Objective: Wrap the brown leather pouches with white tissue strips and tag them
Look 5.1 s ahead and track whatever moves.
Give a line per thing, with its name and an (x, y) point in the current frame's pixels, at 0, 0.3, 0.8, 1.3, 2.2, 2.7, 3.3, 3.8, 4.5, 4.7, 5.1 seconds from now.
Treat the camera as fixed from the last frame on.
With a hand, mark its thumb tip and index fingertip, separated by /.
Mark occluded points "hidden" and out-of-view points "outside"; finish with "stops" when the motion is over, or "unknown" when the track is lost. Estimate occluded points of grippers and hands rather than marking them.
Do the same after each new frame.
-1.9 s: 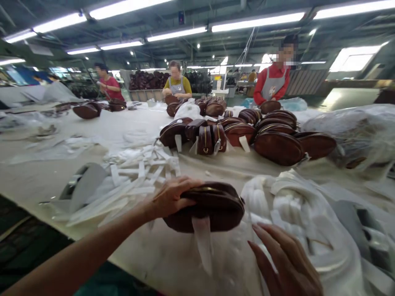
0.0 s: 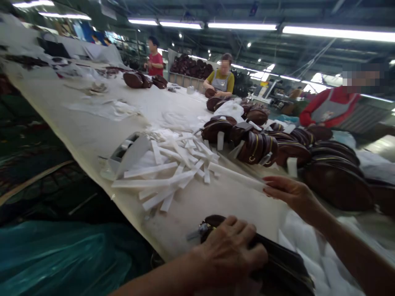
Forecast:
brown leather pouch: (262, 259) (271, 268) (276, 277) (282, 274) (260, 260) (246, 238) (264, 251) (258, 251) (259, 257) (263, 261) (264, 260)
folded white tissue strip: (238, 177) (270, 232) (286, 262) (283, 252) (270, 247) (265, 213) hidden hidden hidden hidden hidden
left hand: (263, 263)/(256, 252) (260, 260)/(263, 256) (264, 268)/(272, 254) (270, 257)/(264, 244) (282, 261)/(275, 240) (254, 219)/(243, 206) (294, 232)/(270, 225) (278, 234)/(258, 225) (272, 233)/(261, 230) (269, 230)/(262, 232) (268, 230)/(261, 231)
right hand: (263, 189)/(261, 184) (326, 276)/(319, 262) (335, 295)/(316, 283) (298, 279)/(298, 263) (296, 269)/(293, 269) (278, 255)/(272, 259) (266, 290)/(255, 267) (273, 285)/(265, 260) (301, 243)/(291, 235) (281, 218)/(278, 215) (266, 205)/(267, 211)

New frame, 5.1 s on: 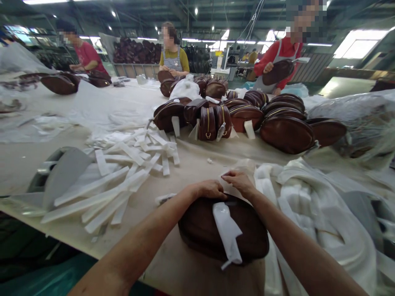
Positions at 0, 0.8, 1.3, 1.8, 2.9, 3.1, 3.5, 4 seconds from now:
left hand: (225, 200)/(219, 202) (226, 202)/(227, 194) (225, 202)/(224, 199) unknown
right hand: (221, 178)/(223, 182) (225, 190)/(224, 191) (226, 180)/(229, 182) (218, 196)/(220, 197) (228, 277)/(220, 251) (231, 260)/(220, 253) (231, 260)/(220, 253) (233, 263)/(220, 254)

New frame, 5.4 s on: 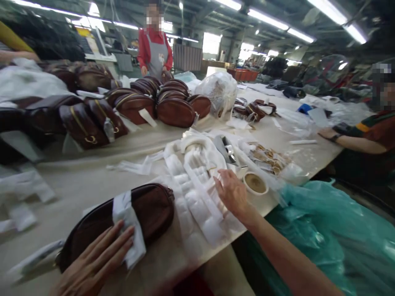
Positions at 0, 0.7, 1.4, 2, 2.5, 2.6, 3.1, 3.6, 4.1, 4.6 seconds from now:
wide white tissue strip: (217, 178) (187, 235) (148, 290) (132, 282) (129, 282) (127, 284) (129, 289) outside outside (144, 291)
right hand: (214, 179)/(210, 175) (185, 210)/(193, 205) (138, 253)/(143, 253) (141, 247)/(122, 250) (138, 253)/(114, 258) (138, 255)/(116, 261) (133, 264)/(117, 267) (133, 267)/(118, 270) (157, 273)/(134, 283) outside

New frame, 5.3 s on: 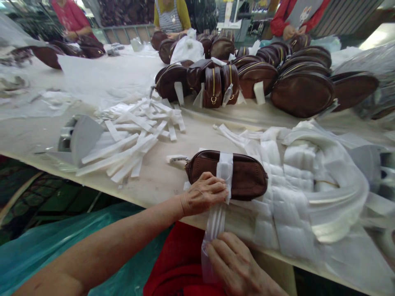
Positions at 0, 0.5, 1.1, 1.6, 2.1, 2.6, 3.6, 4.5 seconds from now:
brown leather pouch: (226, 175) (225, 172) (224, 174) (224, 175) (213, 176) (212, 174) (224, 177) (224, 176)
wide white tissue strip: (214, 230) (229, 191) (225, 172) (226, 169) (222, 177) (221, 175) (225, 176) (224, 169)
left hand: (223, 195)/(228, 195) (215, 197)/(218, 201) (222, 186)/(221, 190) (223, 185)/(225, 181) (222, 183)/(227, 182) (224, 185)/(227, 180) (222, 187)/(227, 180) (224, 188)/(225, 184)
right hand: (215, 257)/(205, 254) (231, 177)/(221, 182) (222, 163)/(225, 169) (227, 155)/(231, 155) outside unknown

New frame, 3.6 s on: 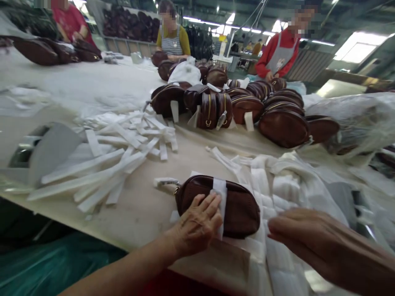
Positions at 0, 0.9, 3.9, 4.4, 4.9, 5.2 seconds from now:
wide white tissue strip: (219, 207) (219, 201) hidden (212, 217) stops
brown cardboard hang tag: hidden hidden outside (364, 218) hidden hidden
right hand: (257, 223)/(269, 235) (228, 185)/(218, 183) outside (367, 236)/(347, 224) (228, 236)/(215, 217) (201, 223)/(198, 212)

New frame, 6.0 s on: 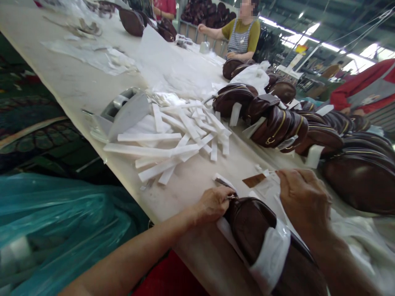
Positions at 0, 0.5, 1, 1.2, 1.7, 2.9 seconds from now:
left hand: (226, 202)/(236, 196) (224, 198)/(231, 194) (222, 199)/(232, 191) (224, 198)/(231, 190) (226, 200)/(231, 201) (223, 189)/(222, 190)
right hand: (276, 176)/(271, 177) (237, 190)/(237, 198) (233, 192)/(234, 201) (230, 193)/(234, 202) (229, 193)/(234, 201) (228, 191)/(225, 196)

